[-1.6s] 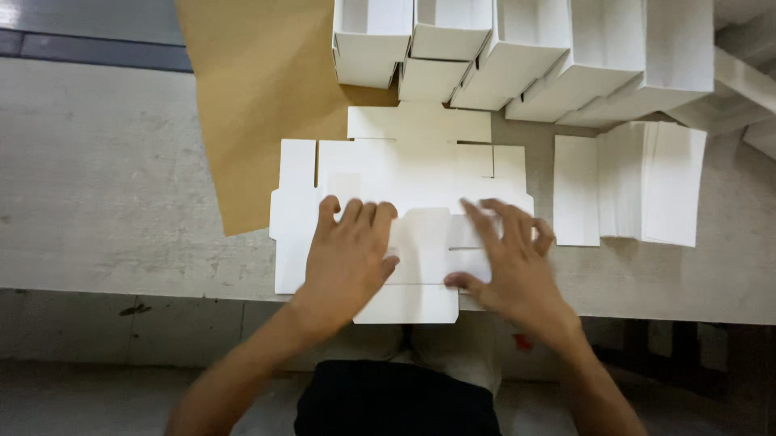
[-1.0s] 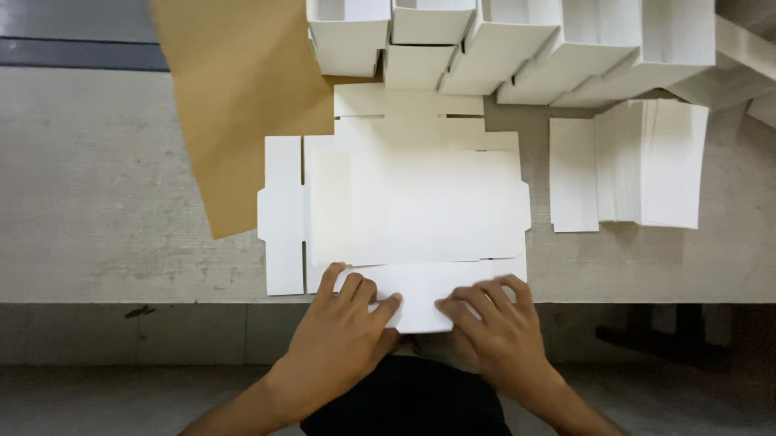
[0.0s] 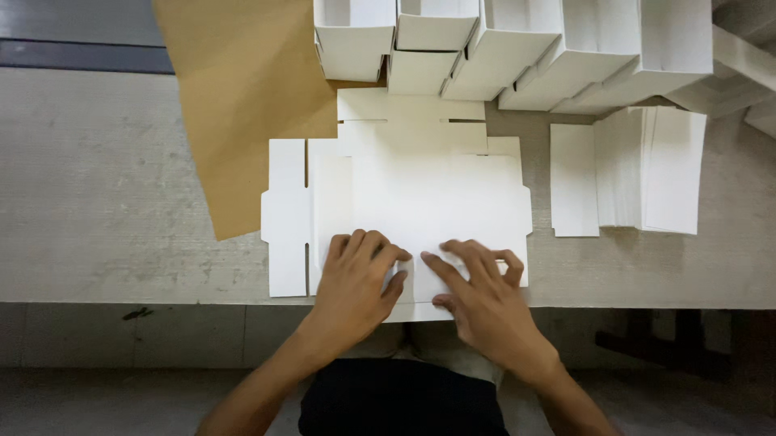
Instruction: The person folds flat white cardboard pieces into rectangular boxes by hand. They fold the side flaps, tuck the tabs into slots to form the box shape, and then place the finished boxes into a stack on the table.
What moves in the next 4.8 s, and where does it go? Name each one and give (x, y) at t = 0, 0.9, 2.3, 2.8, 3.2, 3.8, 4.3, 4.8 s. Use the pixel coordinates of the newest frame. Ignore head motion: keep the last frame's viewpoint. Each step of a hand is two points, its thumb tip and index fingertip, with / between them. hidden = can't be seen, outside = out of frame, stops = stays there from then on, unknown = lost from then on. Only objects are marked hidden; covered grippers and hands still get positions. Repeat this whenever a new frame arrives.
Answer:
white cardboard box blank: (417, 208) (416, 207) (418, 237) (421, 235) (419, 223) (410, 225) (413, 220) (413, 214)
left hand: (402, 271)/(405, 257) (411, 298)/(405, 270) (355, 318)/(378, 257) (354, 285)/(366, 272) (380, 258)/(361, 250) (379, 254)/(372, 233) (375, 251)/(363, 236) (363, 293)/(371, 283)
right hand: (438, 297)/(427, 258) (471, 297)/(466, 269) (443, 334)/(454, 280) (467, 294)/(457, 261) (453, 245)/(485, 203) (385, 263)/(420, 222) (459, 249)/(485, 223) (487, 286)/(460, 273)

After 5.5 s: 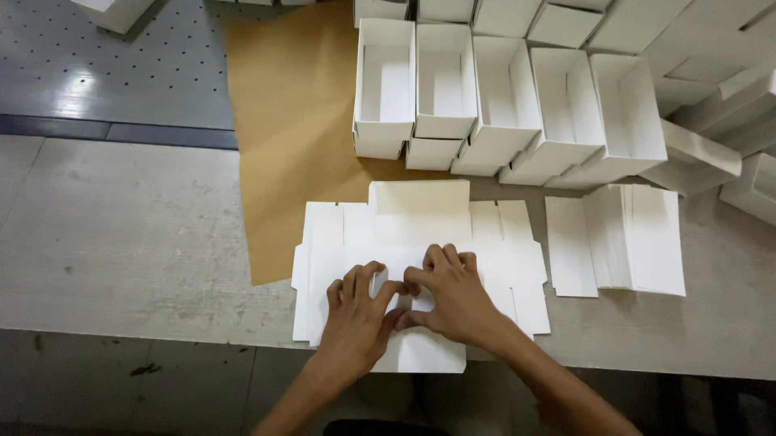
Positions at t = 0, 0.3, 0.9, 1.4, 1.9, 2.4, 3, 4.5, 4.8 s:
white cardboard box blank: (424, 266) (422, 270) (423, 271) (421, 273) (423, 271) (429, 302) (408, 298) (419, 266) (422, 265)
left hand: (393, 313)/(400, 292) (393, 310)/(405, 278) (394, 294)/(399, 294) (404, 322)/(410, 294) (400, 333)/(407, 299) (358, 335)/(387, 336) (280, 266)/(315, 231) (393, 312)/(385, 267) (399, 322)/(407, 319)
right hand: (394, 324)/(416, 296) (445, 324)/(463, 282) (452, 324)/(440, 289) (428, 333)/(420, 295) (501, 324)/(485, 295) (543, 331)/(536, 272) (485, 384)/(445, 361) (440, 330)/(460, 255) (468, 326)/(457, 323)

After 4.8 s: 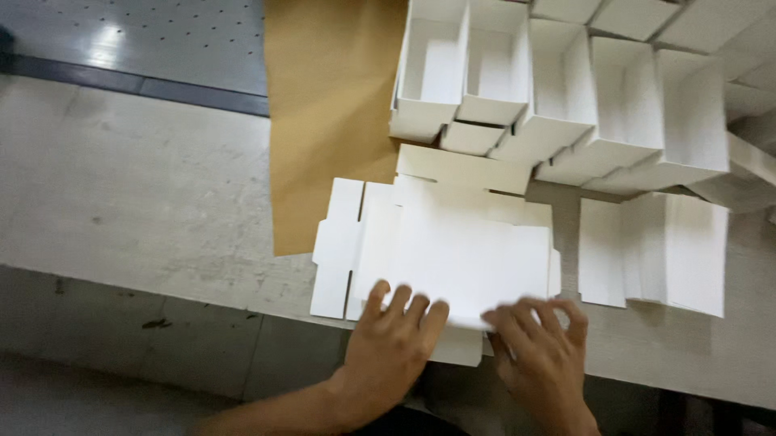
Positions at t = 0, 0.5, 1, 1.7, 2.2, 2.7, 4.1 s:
white cardboard box blank: (455, 257) (456, 266) (455, 267) (457, 265) (456, 260) (453, 266) (450, 285)
left hand: (428, 312)/(435, 309) (429, 335)/(427, 302) (424, 336)/(432, 308) (423, 351)/(436, 321) (437, 347)/(437, 317) (414, 335)/(417, 336) (410, 318)/(391, 298)
right hand: (494, 324)/(485, 319) (451, 339)/(477, 298) (453, 357)/(470, 298) (444, 363)/(452, 326) (457, 369)/(471, 323) (440, 358)/(445, 344) (513, 359)/(504, 312)

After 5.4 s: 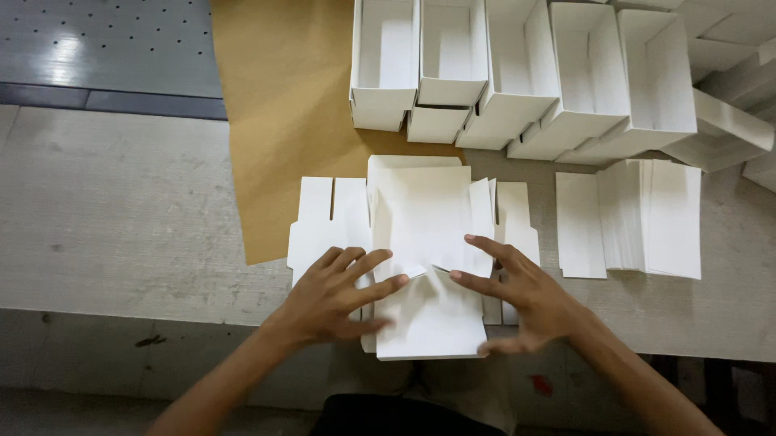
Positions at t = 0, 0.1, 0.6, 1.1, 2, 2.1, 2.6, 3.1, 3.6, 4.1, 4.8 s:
white cardboard box blank: (424, 260) (426, 261) (427, 251) (421, 246) (427, 239) (426, 237) (425, 235) (425, 243) (445, 254) (444, 256) (432, 254)
left hand: (391, 321)/(406, 280) (388, 366)/(409, 280) (389, 317)/(405, 278) (388, 300)/(403, 292) (432, 269)/(448, 238) (452, 268)/(459, 246) (455, 298)/(459, 248) (393, 301)/(373, 285) (376, 280)/(388, 273) (400, 295)/(409, 293) (409, 314)/(401, 309)
right hand: (476, 360)/(449, 276) (486, 375)/(457, 272) (477, 346)/(452, 272) (471, 293)/(449, 285) (457, 295)/(457, 268) (459, 295)/(458, 266) (459, 297)/(465, 274) (455, 303)/(478, 290) (451, 333)/(450, 323) (438, 344)/(446, 311) (471, 327)/(469, 303)

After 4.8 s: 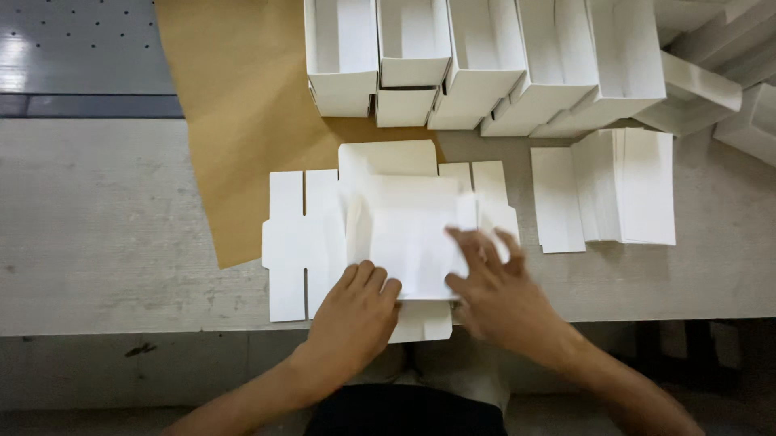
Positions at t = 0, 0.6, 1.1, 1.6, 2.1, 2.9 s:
white cardboard box blank: (412, 240) (399, 237) (397, 239) (395, 239) (413, 241) (432, 246)
left hand: (393, 302)/(385, 298) (419, 336)/(404, 281) (427, 327)/(403, 283) (413, 315)/(388, 306) (341, 305)/(366, 289) (398, 318)/(390, 303)
right hand: (457, 310)/(454, 286) (425, 302)/(421, 288) (429, 299)/(426, 287) (425, 300)/(417, 291) (433, 317)/(448, 292) (416, 318)/(408, 309)

